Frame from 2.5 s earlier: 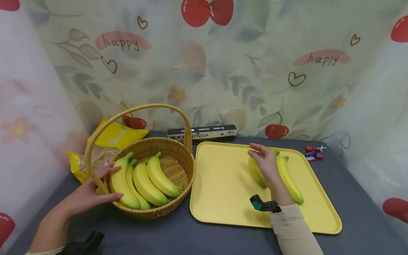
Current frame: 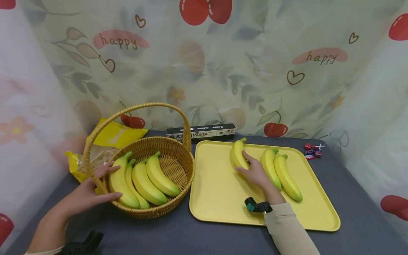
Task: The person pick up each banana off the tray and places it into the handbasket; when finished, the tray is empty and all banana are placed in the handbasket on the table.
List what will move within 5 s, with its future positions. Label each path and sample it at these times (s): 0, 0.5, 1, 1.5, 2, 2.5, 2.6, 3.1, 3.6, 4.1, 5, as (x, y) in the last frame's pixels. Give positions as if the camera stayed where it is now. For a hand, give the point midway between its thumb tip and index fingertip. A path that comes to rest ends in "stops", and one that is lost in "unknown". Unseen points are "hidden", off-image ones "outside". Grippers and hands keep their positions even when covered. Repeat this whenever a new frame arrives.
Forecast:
yellow banana: (238, 158) (235, 154) (223, 156) (211, 171) (176, 175) (152, 168) (150, 169) (141, 178) (136, 182) stops
right hand: (239, 157) (235, 155) (225, 158) (215, 173) (184, 177) (158, 168) (154, 167) (146, 172) (141, 171) (142, 170) (184, 154)

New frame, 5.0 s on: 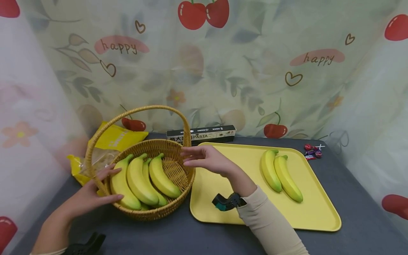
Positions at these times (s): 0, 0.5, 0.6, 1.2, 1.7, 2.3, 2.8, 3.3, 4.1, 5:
yellow banana: (269, 170) (269, 170) (269, 170) (269, 170) (269, 170) (265, 170) (258, 169) (257, 168) (251, 166) (252, 158)
right hand: (184, 156) (218, 149) (224, 148) (255, 150) (264, 154) (263, 158) (259, 159) (258, 160) (252, 166) (254, 159)

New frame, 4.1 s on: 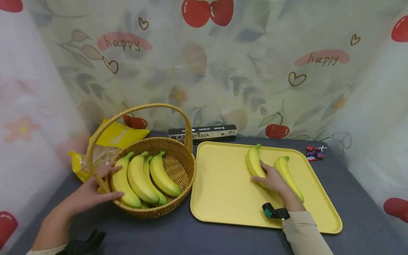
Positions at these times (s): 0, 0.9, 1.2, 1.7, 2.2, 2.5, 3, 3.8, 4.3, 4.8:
yellow banana: (254, 166) (255, 158) (250, 156) (237, 160) (216, 165) (195, 171) (172, 161) (153, 174) stops
right hand: (253, 166) (256, 160) (251, 158) (239, 162) (220, 168) (201, 173) (177, 161) (164, 171) stops

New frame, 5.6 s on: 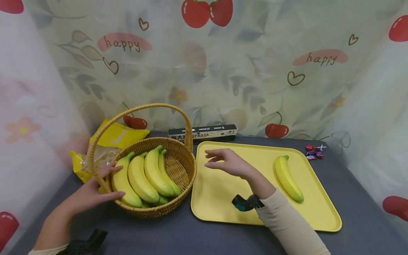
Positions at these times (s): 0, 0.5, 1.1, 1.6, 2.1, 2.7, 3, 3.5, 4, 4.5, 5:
yellow banana: (286, 179) (286, 179) (286, 179) (286, 179) (285, 178) (286, 177) (287, 173) (283, 168) (261, 165) (229, 170) (198, 174)
right hand: (205, 157) (241, 160) (278, 161) (285, 169) (282, 173) (281, 174) (282, 171) (277, 167) (256, 165) (231, 172) (205, 177)

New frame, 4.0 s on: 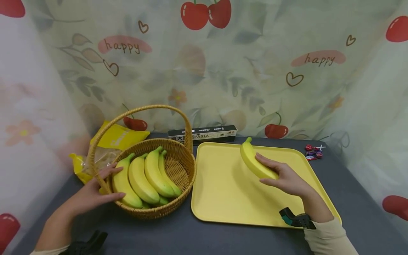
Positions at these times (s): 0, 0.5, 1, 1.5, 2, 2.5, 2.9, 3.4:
yellow banana: (255, 164) (226, 170) (197, 174) (174, 163) (168, 166) (167, 169) stops
right hand: (255, 166) (231, 173) (205, 177) (180, 165) (170, 166) (167, 166) (166, 167) (165, 168)

